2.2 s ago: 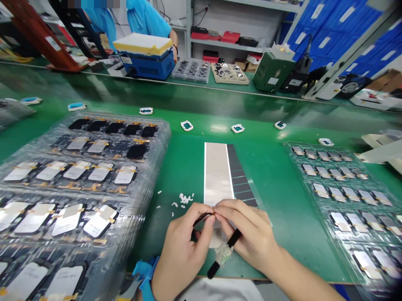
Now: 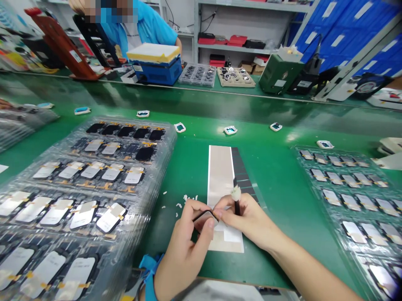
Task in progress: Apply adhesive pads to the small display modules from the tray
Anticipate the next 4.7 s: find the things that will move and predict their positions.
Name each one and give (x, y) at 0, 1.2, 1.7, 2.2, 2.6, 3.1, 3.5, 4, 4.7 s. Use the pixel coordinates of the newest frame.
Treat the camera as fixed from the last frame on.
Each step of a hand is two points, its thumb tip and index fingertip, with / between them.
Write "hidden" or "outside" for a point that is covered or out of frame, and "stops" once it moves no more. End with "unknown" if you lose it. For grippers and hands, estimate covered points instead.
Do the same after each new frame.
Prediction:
black tweezers with tape wad: (237, 205) (257, 257) (260, 265) (247, 216) (247, 215) (246, 211) stops
small display module with orange flex cable: (205, 219) (210, 221) (210, 227) (210, 225) (211, 225) (213, 226) (212, 227) stops
left hand: (209, 217)/(209, 218) (209, 215)/(211, 220) (211, 217)/(211, 224) (212, 220)/(213, 226) (213, 220)/(214, 226) (216, 222)/(219, 225) (216, 223)/(217, 226) (222, 233)/(220, 227) (216, 222)/(218, 227)
right hand: (212, 213)/(215, 224) (248, 234)/(233, 231) (236, 234)/(226, 236) (220, 229)/(222, 232) (218, 230)/(223, 231) (219, 235)/(224, 234) (218, 239)/(224, 237) (220, 235)/(229, 239) (220, 239)/(228, 236)

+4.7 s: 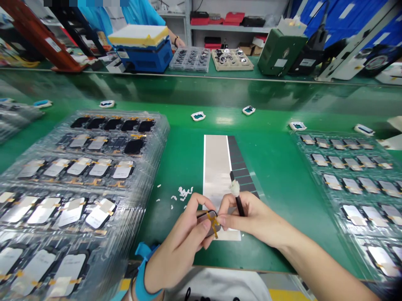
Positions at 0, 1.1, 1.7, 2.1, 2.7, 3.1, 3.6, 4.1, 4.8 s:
black tweezers with tape wad: (239, 201) (239, 203) (237, 205) (238, 206) (240, 197) (262, 229) (260, 228) (280, 219) (271, 228)
small display module with orange flex cable: (208, 220) (207, 219) (205, 215) (206, 216) (209, 216) (209, 210) (209, 210) (205, 210) (205, 217)
beige adhesive pad: hidden hidden hidden hidden hidden (218, 234) (218, 234) (231, 214) (211, 214)
left hand: (209, 213)/(213, 217) (210, 217)/(211, 216) (218, 217)/(213, 212) (215, 218)/(212, 213) (215, 215)/(211, 212) (211, 210)/(211, 212) (211, 209)/(212, 211) (213, 206)/(209, 208) (214, 213)/(208, 211)
right hand: (213, 230)/(222, 225) (212, 229)/(224, 227) (214, 219)/(223, 223) (216, 218)/(224, 224) (224, 199)/(226, 212) (243, 222)/(237, 228) (235, 225)/(236, 227) (257, 211)/(262, 215) (246, 215)/(255, 221)

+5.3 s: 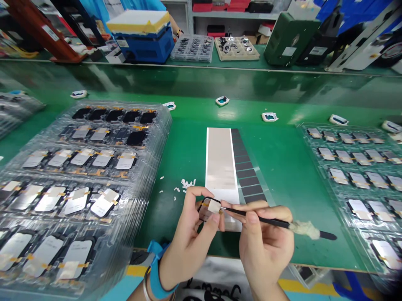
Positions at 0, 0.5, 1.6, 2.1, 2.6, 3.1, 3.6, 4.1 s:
black tweezers with tape wad: (276, 222) (276, 223) (278, 223) (277, 221) (314, 196) (305, 191) (299, 189) (274, 190)
small display module with orange flex cable: (209, 208) (209, 208) (206, 209) (204, 208) (65, 156) (105, 127) (110, 130) (114, 134)
small display module with orange flex cable: (136, 137) (136, 137) (136, 137) (136, 137) (136, 137) (136, 137) (156, 188) outside
left hand: (218, 209)/(212, 203) (208, 203)/(212, 202) (213, 204)/(208, 204) (212, 200)/(213, 207) (76, 153)/(85, 152) (127, 128)/(116, 122) (139, 132)/(136, 136) outside
right hand: (251, 209)/(259, 216) (249, 211)/(258, 215) (253, 211)/(261, 215) (255, 210)/(263, 214) (287, 188)/(301, 192) (259, 183)/(252, 191) (254, 184)/(250, 189) (254, 187)/(239, 196)

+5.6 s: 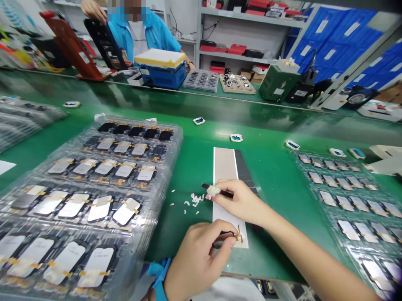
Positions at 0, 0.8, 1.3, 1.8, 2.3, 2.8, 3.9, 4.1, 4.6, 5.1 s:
black tweezers with tape wad: (222, 193) (208, 192) (211, 192) (215, 189) (212, 191) (222, 189) (238, 213) (237, 213) (281, 209) (257, 230)
small display module with orange flex cable: (226, 237) (228, 239) (228, 237) (224, 234) (219, 233) (215, 235) (205, 218) (206, 219) (210, 217) (215, 216)
left hand: (229, 238)/(237, 243) (231, 239)/(239, 244) (231, 238)/(238, 243) (227, 235)/(234, 239) (225, 233)/(228, 231) (219, 233)/(219, 230) (209, 215)/(205, 215) (212, 215)/(206, 214) (211, 212)/(213, 217) (217, 215)/(217, 218)
right hand: (212, 195)/(208, 203) (200, 196)/(198, 203) (201, 194)/(200, 200) (211, 193)/(207, 195) (213, 194)/(203, 191) (210, 191)/(207, 191) (215, 214)/(216, 222) (215, 214)/(218, 222) (269, 205)/(254, 225) (234, 229)/(231, 230)

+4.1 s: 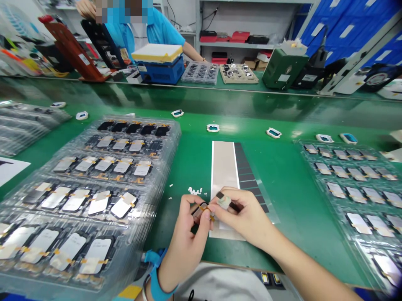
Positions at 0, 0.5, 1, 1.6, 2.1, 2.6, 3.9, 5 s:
black tweezers with tape wad: (232, 206) (278, 201) (255, 222) (258, 221) (260, 227) (281, 221) (286, 234) (269, 234)
small display module with orange flex cable: (201, 212) (206, 210) (211, 209) (206, 211) (209, 210) (210, 216) stops
beige adhesive pad: hidden (218, 232) (218, 232) (218, 232) (218, 232) (236, 217) (225, 219) (215, 219)
left hand: (207, 208)/(202, 207) (207, 205)/(209, 210) (213, 209)/(214, 211) (209, 205)/(209, 202) (212, 206)/(213, 199) (214, 213)/(211, 206) (211, 214)/(211, 205) (208, 211)/(213, 213)
right hand: (209, 207)/(212, 215) (264, 197)/(249, 217) (231, 222)/(228, 223) (236, 221)/(236, 222) (234, 226)/(233, 229) (261, 215)/(262, 217) (258, 225)/(264, 225) (242, 221)/(249, 224)

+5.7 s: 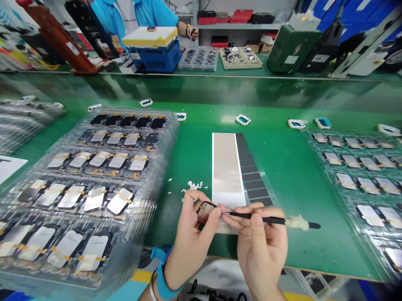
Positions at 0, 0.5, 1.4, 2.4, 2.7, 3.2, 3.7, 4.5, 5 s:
black tweezers with tape wad: (271, 220) (272, 219) (250, 255) (288, 242) (281, 240) (275, 236) (267, 228) (267, 240) (273, 241)
small display module with orange flex cable: (208, 212) (210, 211) (219, 220) (212, 214) (210, 214) stops
beige adhesive pad: (210, 212) (213, 210) (223, 218) (214, 210) (213, 210) stops
left hand: (218, 206)/(208, 207) (209, 201)/(211, 202) (222, 213)/(229, 208) (220, 217)/(210, 203) (218, 215)/(211, 205) (216, 214)/(207, 203) (216, 215)/(206, 205) (209, 212)/(203, 202) (211, 215)/(207, 204)
right hand: (255, 211)/(254, 214) (253, 212)/(253, 214) (232, 238)/(232, 229) (250, 226)/(258, 232) (247, 225)/(252, 229) (244, 223)/(248, 224) (242, 220)/(244, 221) (238, 225)/(244, 228) (241, 223)/(246, 227)

